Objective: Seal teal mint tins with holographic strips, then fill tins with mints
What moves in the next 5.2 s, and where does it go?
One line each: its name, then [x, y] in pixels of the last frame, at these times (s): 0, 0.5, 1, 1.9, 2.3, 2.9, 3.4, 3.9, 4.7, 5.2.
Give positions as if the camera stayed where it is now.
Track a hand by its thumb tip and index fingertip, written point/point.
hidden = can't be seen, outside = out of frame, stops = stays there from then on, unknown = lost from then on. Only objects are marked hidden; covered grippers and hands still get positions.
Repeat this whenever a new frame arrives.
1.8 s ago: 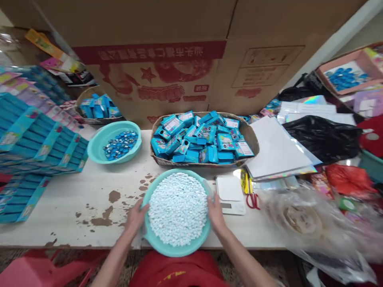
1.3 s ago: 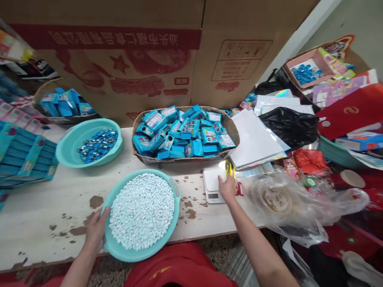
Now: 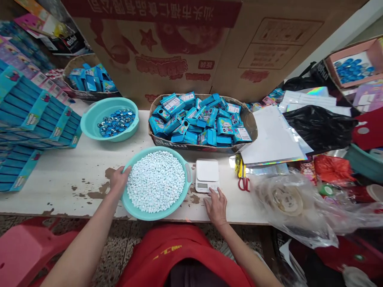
teal mint tin: hidden hidden hidden [187, 114] [185, 181] [156, 184] [164, 174] [158, 176] [182, 179] [170, 183]
left hand: [130, 167]/[129, 169] [130, 166]/[128, 169] [153, 174]/[148, 163] [156, 169]/[156, 170] [144, 164]/[146, 170] [143, 158]/[145, 163] [148, 151]/[150, 158] [144, 152]/[149, 157] [170, 177]/[167, 170] [152, 164]/[154, 168]
right hand: [206, 199]/[206, 195] [209, 194]/[208, 193] [204, 189]/[207, 180] [189, 113]/[197, 111] [179, 181]/[187, 175] [151, 185]/[155, 177] [156, 179]/[160, 170] [153, 181]/[158, 174] [172, 182]/[181, 173] [165, 186]/[171, 178]

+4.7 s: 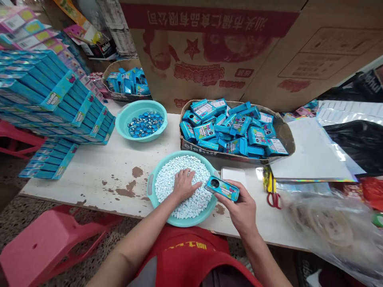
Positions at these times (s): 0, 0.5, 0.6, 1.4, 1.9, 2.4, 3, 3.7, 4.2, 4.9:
teal mint tin: [222, 188] [205, 190] [200, 189] [199, 186] [193, 185] [198, 182] [207, 187] [227, 187] [240, 177] [239, 176]
left hand: [198, 183]/[195, 175] [186, 169]/[186, 173] [187, 168]/[187, 171] [191, 162]/[190, 167] [198, 159]/[194, 165] [201, 162]/[197, 164] [194, 170]/[193, 171] [188, 181]/[186, 174] [193, 184]/[188, 181] [192, 184]/[191, 178]
right hand: [213, 191]/[220, 181] [201, 193]/[206, 185] [196, 193]/[200, 185] [192, 190]/[196, 182] [189, 189]/[196, 178] [191, 188]/[198, 179] [206, 192]/[211, 182] [226, 188]/[230, 180] [248, 181]/[255, 175] [249, 189]/[254, 184]

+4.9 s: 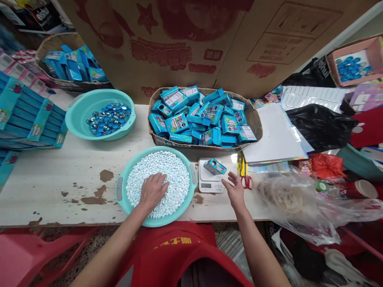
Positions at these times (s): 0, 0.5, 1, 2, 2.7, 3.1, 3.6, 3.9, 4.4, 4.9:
teal mint tin: [215, 167] [216, 167] [200, 185] [218, 167] stops
teal mint tin: hidden hidden hidden [168, 137] [184, 199] [189, 201] [171, 195] [166, 195] [174, 189] [170, 191]
left hand: [167, 181]/[166, 175] [163, 181]/[163, 185] [183, 179]/[183, 183] [177, 139]/[179, 134] [155, 184]/[153, 174] [168, 177]/[165, 175] [158, 170]/[157, 174] [154, 166]/[155, 173] [162, 164]/[163, 169] [163, 166]/[163, 167]
right hand: [223, 179]/[229, 172] [214, 170]/[219, 165] [198, 190]/[201, 181] [222, 171]/[230, 164] [185, 203]/[188, 191] [183, 207]/[188, 195] [168, 198]/[171, 189] [161, 199]/[164, 187] [169, 192]/[171, 183] [168, 194]/[169, 185]

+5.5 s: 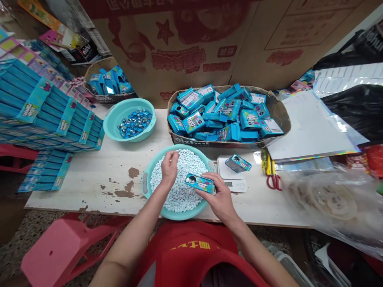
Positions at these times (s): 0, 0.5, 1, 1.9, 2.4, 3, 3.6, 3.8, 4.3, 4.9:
teal mint tin: [238, 163] [238, 163] [238, 163] [238, 163] [238, 163] [239, 162] [132, 156] [128, 165] stops
teal mint tin: [199, 183] [201, 177] [189, 183] [192, 180] [189, 179] [249, 193] [238, 164] [238, 164] [238, 164] [235, 159]
left hand: [179, 154]/[181, 154] [187, 174]/[187, 173] [175, 160]/[174, 163] [180, 155]/[182, 162] [181, 152]/[180, 157] [228, 163]/[229, 161] [135, 159]/[127, 163] [132, 166]/[122, 172] [176, 165]/[174, 166] [203, 153]/[205, 154]
right hand: [198, 188]/[202, 178] [198, 180]/[202, 171] [187, 185]/[187, 177] [187, 182]/[189, 172] [185, 182]/[187, 173] [250, 195]/[253, 187] [249, 171]/[254, 165] [257, 185]/[257, 184] [255, 183]/[255, 181] [236, 163]/[241, 157]

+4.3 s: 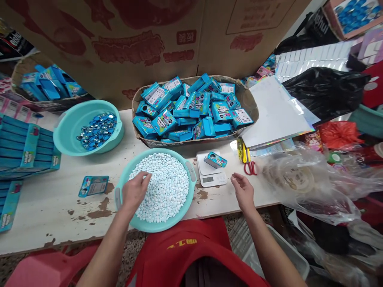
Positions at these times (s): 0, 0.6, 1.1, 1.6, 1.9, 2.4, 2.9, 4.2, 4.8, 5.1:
teal mint tin: [215, 160] [209, 160] [188, 173] [210, 163] [213, 162] [213, 162] [213, 162] [188, 172] [138, 181] [104, 174]
teal mint tin: [163, 122] [163, 122] [163, 122] [163, 122] [165, 122] [165, 124] [194, 215] [216, 204] stops
left hand: [150, 175]/[149, 176] [173, 160]/[179, 159] [174, 162]/[177, 162] [174, 170]/[175, 168] [169, 131]/[166, 119] [181, 134]/[165, 107] [176, 172]/[178, 167] [172, 162]/[180, 165] [140, 186]/[136, 174] [105, 179]/[97, 176]
right hand: [232, 177]/[233, 174] [209, 164]/[213, 157] [191, 175]/[188, 167] [210, 168]/[214, 161] [213, 167]/[217, 158] [238, 166]/[242, 159] [190, 222]/[192, 206] [187, 176]/[189, 167] [185, 190]/[189, 165] [226, 202]/[230, 183]

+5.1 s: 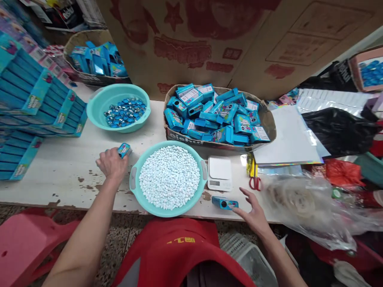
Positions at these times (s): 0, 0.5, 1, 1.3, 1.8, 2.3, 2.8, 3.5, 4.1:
teal mint tin: [124, 150] [117, 158] stops
teal mint tin: [225, 204] [239, 199] [206, 177] [191, 181] [181, 180] [181, 177] [182, 174] [190, 173] [187, 174]
left hand: [125, 154]/[118, 149] [164, 169]/[162, 160] [179, 164]/[176, 167] [175, 160]/[174, 162] [174, 155]/[172, 158] [170, 147]/[172, 153] [176, 152]/[177, 151] [181, 167]/[179, 161] [170, 159]/[168, 162]
right hand: [233, 204]/[238, 188] [241, 196]/[245, 194] [201, 177]/[205, 171] [188, 183]/[190, 176] [175, 181]/[177, 173] [174, 177]/[178, 170] [177, 176]/[179, 169] [188, 178]/[193, 169] [181, 177]/[186, 169]

